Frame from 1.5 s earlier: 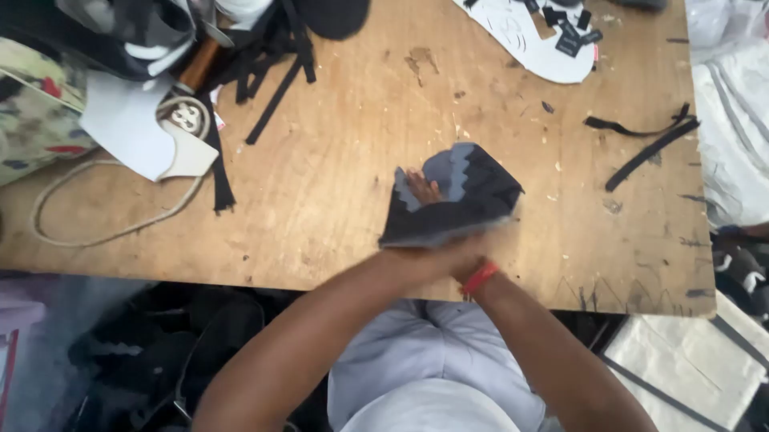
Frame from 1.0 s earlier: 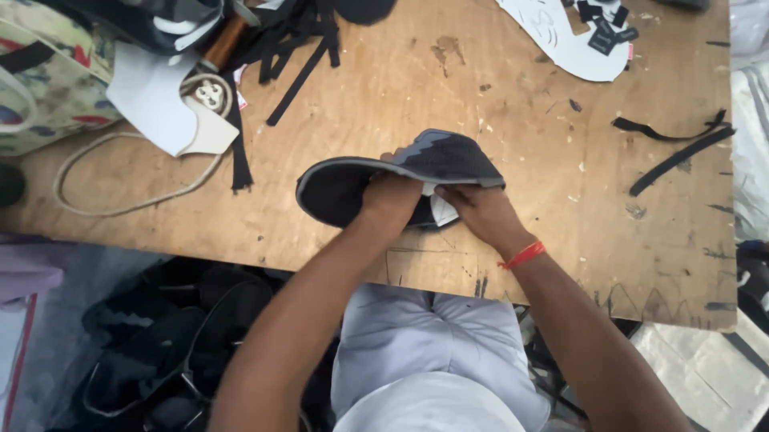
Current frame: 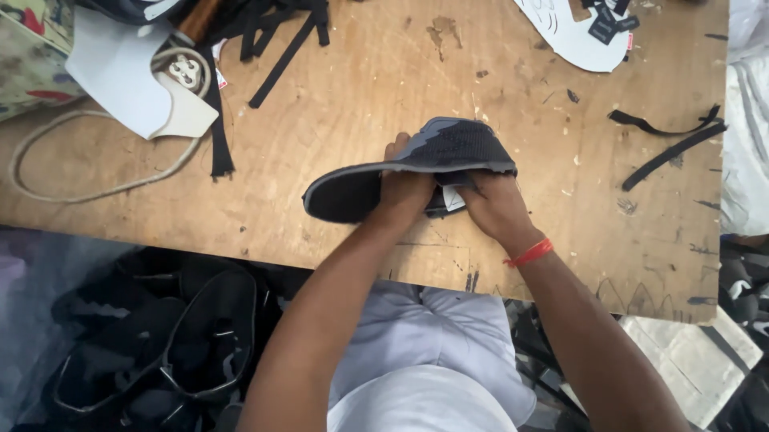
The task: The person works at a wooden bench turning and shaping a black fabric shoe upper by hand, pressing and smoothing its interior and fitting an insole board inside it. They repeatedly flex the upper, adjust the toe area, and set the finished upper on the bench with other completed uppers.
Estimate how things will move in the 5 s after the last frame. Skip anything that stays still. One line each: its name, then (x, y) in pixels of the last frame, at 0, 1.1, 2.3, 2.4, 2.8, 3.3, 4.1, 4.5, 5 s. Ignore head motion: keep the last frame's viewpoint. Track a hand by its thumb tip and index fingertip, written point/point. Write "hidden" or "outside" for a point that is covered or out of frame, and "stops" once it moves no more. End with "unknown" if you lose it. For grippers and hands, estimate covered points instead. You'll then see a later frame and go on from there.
black and grey fabric shoe upper: (415, 162) (414, 187) (464, 182) (476, 182) (481, 178) (481, 173) (475, 177) (472, 186) (483, 174)
left hand: (429, 159)/(429, 145) (416, 206)/(417, 171) (447, 208)/(423, 152) (445, 216)/(434, 158) (436, 186)/(421, 169) (423, 180)/(422, 162) (429, 225)/(426, 188) (455, 252)/(441, 195) (451, 277)/(450, 208)
right hand: (458, 186)/(455, 169) (412, 259)/(425, 210) (429, 249)/(430, 249) (449, 231)/(431, 214) (460, 176)/(452, 159) (452, 167)/(452, 149) (464, 190)/(451, 166) (478, 231)/(447, 211) (468, 186)/(460, 162)

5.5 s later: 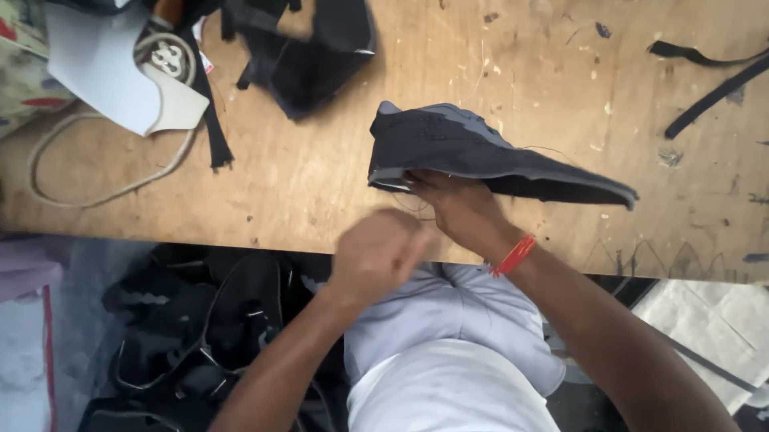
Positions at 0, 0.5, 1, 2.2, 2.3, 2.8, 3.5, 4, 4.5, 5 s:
black and grey fabric shoe upper: (481, 154) (511, 99) (478, 176) (424, 169) (422, 166) (418, 156) (504, 164) (463, 197) (378, 218) hidden
left hand: (438, 258)/(426, 252) (402, 183)/(386, 144) (398, 200)/(383, 138) (383, 221)/(335, 170) (373, 213)/(338, 163) (378, 211)/(337, 164) (465, 302)/(444, 242) (427, 323)/(440, 304) (436, 337)/(440, 291) outside
right hand: (434, 200)/(405, 182) (431, 215)/(421, 171) (419, 238)/(417, 203) (400, 206)/(387, 177) (394, 213)/(392, 177) (412, 220)/(394, 199) (502, 209)/(488, 187) (562, 149)/(491, 201) (509, 192)/(443, 201) (370, 143)/(378, 114)

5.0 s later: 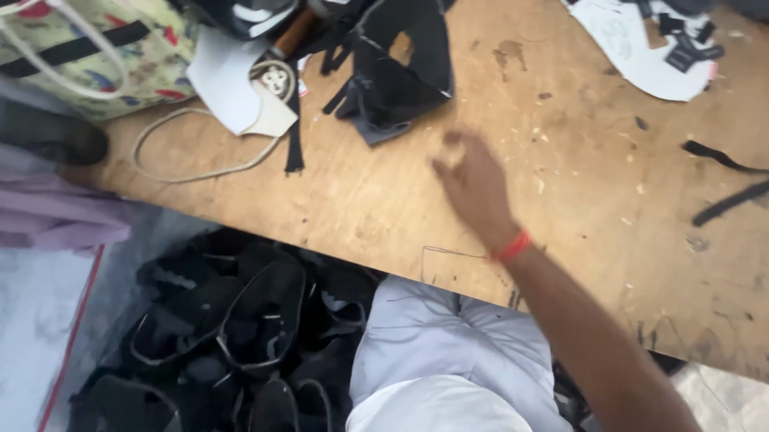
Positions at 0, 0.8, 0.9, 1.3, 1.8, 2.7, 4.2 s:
black and grey fabric shoe upper: (396, 68) (501, 264) (515, 274) (536, 299) (555, 272) (497, 150) (516, 138)
left hand: outside/(227, 411) (430, 254)/(444, 193) (416, 276)/(458, 223) (451, 201)/(460, 162) (568, 132)/(557, 115) (464, 203)/(464, 192) (499, 197)/(493, 177)
right hand: (431, 163)/(443, 139) (553, 237)/(568, 193) (558, 252)/(541, 214) (570, 280)/(547, 250) (585, 225)/(556, 192) (513, 175)/(513, 172) (491, 175)/(491, 150)

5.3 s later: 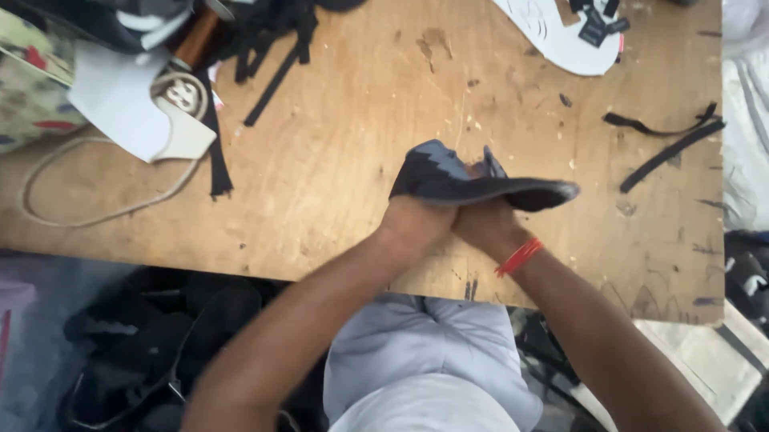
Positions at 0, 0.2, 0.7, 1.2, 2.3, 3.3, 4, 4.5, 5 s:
black and grey fabric shoe upper: (469, 182) (467, 142) (429, 176) (435, 168) (441, 179) (373, 172) (375, 184) (396, 177) (393, 173)
left hand: (456, 210)/(466, 196) (444, 169)/(445, 169) (397, 240)/(406, 228) (428, 201)/(439, 175) (413, 222)/(424, 198) (385, 183)/(386, 178) (402, 189)/(409, 169) (413, 198)/(422, 188) (418, 182)/(423, 171)
right hand: (440, 209)/(438, 185) (448, 217)/(445, 192) (445, 213)/(441, 190) (445, 205)/(439, 172) (466, 198)/(454, 193) (413, 186)/(414, 181) (436, 211)/(422, 192) (449, 212)/(435, 192) (438, 202)/(431, 179)

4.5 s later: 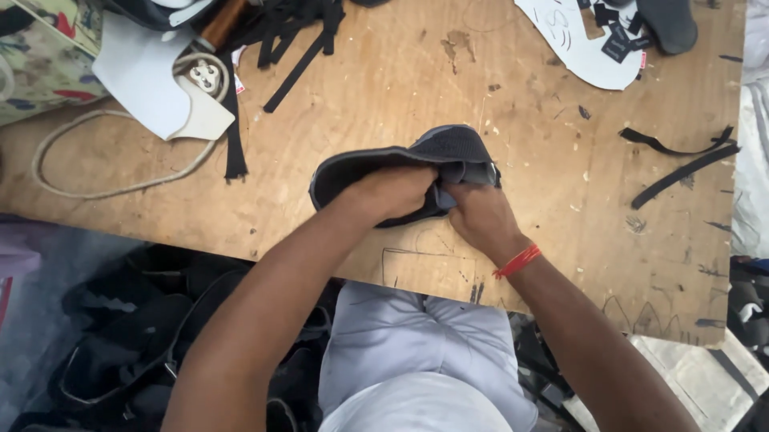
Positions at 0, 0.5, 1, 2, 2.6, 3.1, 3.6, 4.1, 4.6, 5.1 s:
black and grey fabric shoe upper: (406, 168) (403, 164) (431, 166) (413, 179) (392, 174) (425, 108) (450, 182) (481, 153) (475, 170) (482, 162)
left hand: (421, 191)/(430, 182) (428, 175)/(434, 164) (439, 178)/(446, 172) (407, 212)/(409, 180) (425, 231)/(432, 199) (416, 191)/(390, 144) (431, 203)/(433, 176) (444, 177)/(440, 154) (433, 185)/(440, 157) (431, 207)/(428, 190)
right hand: (457, 208)/(445, 187) (447, 197)/(441, 173) (452, 203)/(448, 189) (436, 218)/(431, 192) (473, 166)/(480, 142) (477, 144)/(471, 150) (425, 232)/(412, 203) (465, 168)/(453, 151) (446, 182)/(448, 157) (463, 179)/(458, 156)

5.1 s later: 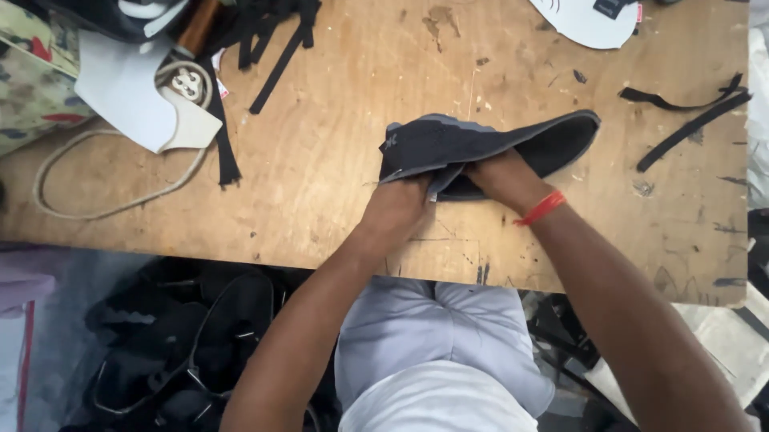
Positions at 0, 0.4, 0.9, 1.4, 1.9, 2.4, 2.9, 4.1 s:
black and grey fabric shoe upper: (478, 146) (480, 146) (485, 156) (481, 160) (493, 147) (497, 146) (471, 165) (431, 154)
left hand: (430, 196)/(426, 180) (430, 194)/(437, 171) (441, 208)/(437, 172) (458, 241)/(448, 173) (472, 253)/(469, 184) (480, 258)/(465, 186) (463, 232)/(492, 201) (409, 211)/(367, 155)
right hand: (461, 166)/(453, 143) (463, 152)/(453, 132) (482, 179)/(469, 163) (467, 185)/(460, 165) (478, 154)/(466, 134) (483, 178)/(479, 163) (432, 209)/(426, 176) (420, 203)/(413, 188)

